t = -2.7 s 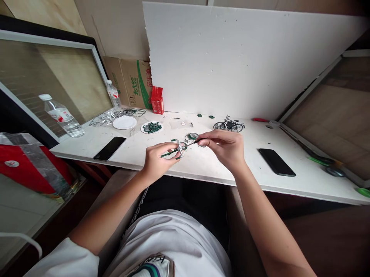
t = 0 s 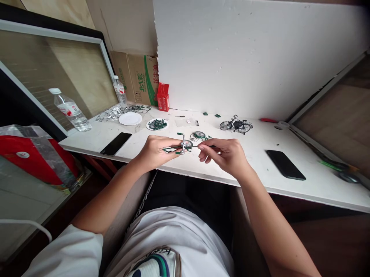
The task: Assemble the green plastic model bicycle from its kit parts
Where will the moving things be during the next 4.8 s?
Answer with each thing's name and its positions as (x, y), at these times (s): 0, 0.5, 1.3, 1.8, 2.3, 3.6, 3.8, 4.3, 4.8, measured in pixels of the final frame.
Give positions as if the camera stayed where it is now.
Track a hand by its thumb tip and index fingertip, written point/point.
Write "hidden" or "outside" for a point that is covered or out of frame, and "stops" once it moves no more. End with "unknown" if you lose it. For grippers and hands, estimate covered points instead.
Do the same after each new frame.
green model bicycle frame: (174, 149) (176, 147) (173, 143) (174, 146) (173, 143) (176, 144) (177, 144) (169, 137) (169, 136)
left hand: (184, 151)/(187, 145) (183, 150)/(186, 144) (180, 149)/(180, 143) (177, 149)/(181, 146) (175, 145)/(181, 140) (171, 143)/(180, 144) (172, 144)/(181, 145) (179, 138)/(175, 133) (180, 139)/(176, 128)
right hand: (201, 148)/(200, 152) (197, 141)/(200, 154) (192, 148)/(194, 154) (190, 144)/(193, 157) (189, 147)/(188, 150) (187, 142)/(187, 154) (187, 143)/(187, 154) (201, 135)/(197, 144) (198, 149)/(196, 151)

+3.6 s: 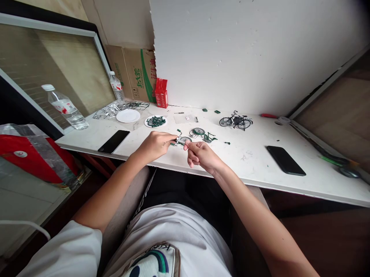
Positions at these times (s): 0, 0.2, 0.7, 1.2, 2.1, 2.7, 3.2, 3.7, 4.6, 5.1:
green model bicycle frame: (175, 141) (175, 141) (167, 134) (167, 133) (170, 133) (168, 135) (170, 139) (170, 137) (168, 134) (171, 138)
model front wheel with green fork: (185, 141) (186, 141) (185, 141) (185, 141) (185, 142) (183, 147) (186, 148) (186, 148) (189, 146) (188, 146)
left hand: (169, 140)/(179, 141) (170, 141)/(179, 142) (177, 134)/(173, 130) (178, 135)/(175, 125) (181, 136)/(176, 128) (180, 137)/(176, 132) (176, 145)/(174, 135) (177, 143)/(173, 138) (176, 140)/(173, 137) (177, 145)/(175, 139)
right hand: (186, 139)/(186, 151) (186, 140)/(185, 151) (200, 131)/(196, 140) (197, 146)/(195, 148) (186, 152)/(184, 142) (186, 148)/(186, 138) (185, 151)/(184, 148) (185, 151)/(185, 146) (192, 146)/(187, 139) (190, 146)/(189, 139)

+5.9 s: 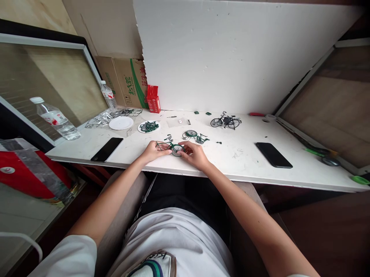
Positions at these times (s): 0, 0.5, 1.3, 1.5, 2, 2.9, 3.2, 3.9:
green model bicycle frame: (165, 145) (165, 141) (161, 139) stops
model front wheel with green fork: (177, 150) (176, 146) (174, 142) stops
left hand: (173, 152)/(170, 147) (173, 147)/(171, 145) stops
right hand: (178, 152)/(178, 145) (183, 142)/(183, 140) (201, 143)/(196, 131) (207, 146)/(200, 133) (203, 143)/(198, 142) (197, 143)/(192, 143) (196, 144)/(191, 144) (197, 140)/(193, 134)

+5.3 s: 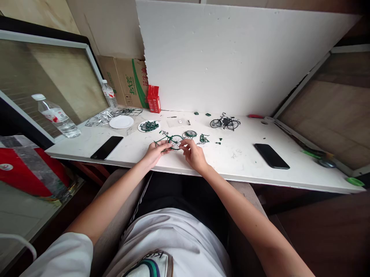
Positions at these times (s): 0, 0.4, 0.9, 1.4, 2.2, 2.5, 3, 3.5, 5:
right hand: (183, 147)/(182, 144) (180, 144)/(186, 140) (180, 145)/(186, 142) (180, 145)/(186, 142) (181, 145)/(190, 142) (187, 140)/(190, 141) (182, 142)/(185, 139) (182, 143)/(186, 140) (215, 137)/(208, 131)

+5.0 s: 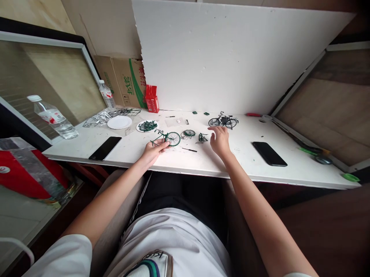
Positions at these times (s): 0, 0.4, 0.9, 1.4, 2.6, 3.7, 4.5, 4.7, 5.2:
green model bicycle frame: (160, 138) (160, 138) (161, 138) (161, 139) (161, 139) (163, 140) (166, 143) stops
model front wheel with green fork: (173, 139) (174, 139) (175, 140) (175, 140) (175, 141) (177, 143) stops
left hand: (169, 143)/(167, 141) (170, 144)/(168, 141) (171, 144)/(169, 142) (171, 144)/(169, 142) (171, 145)/(169, 143) (175, 147)/(172, 144) (177, 150)/(171, 145) stops
right hand: (213, 135)/(207, 130) (197, 142)/(194, 132) (186, 149)/(190, 131) (184, 149)/(189, 129) (190, 137)/(183, 131) (192, 139)/(189, 132) (183, 147)/(179, 137) (183, 146)/(179, 137) (182, 144)/(178, 143)

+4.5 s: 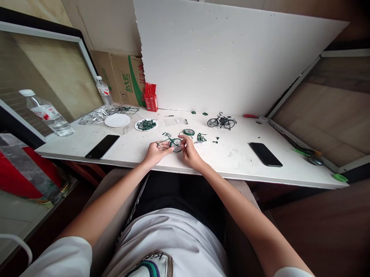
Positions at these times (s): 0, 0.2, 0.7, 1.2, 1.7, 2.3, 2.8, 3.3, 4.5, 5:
right hand: (183, 146)/(179, 137) (182, 146)/(179, 137) (181, 143)/(177, 142) (179, 143)/(177, 147) (179, 143)/(179, 146) (180, 143)/(181, 149) (180, 142)/(181, 145) (181, 142)/(182, 146) (180, 142)/(181, 151) (179, 144)/(179, 152)

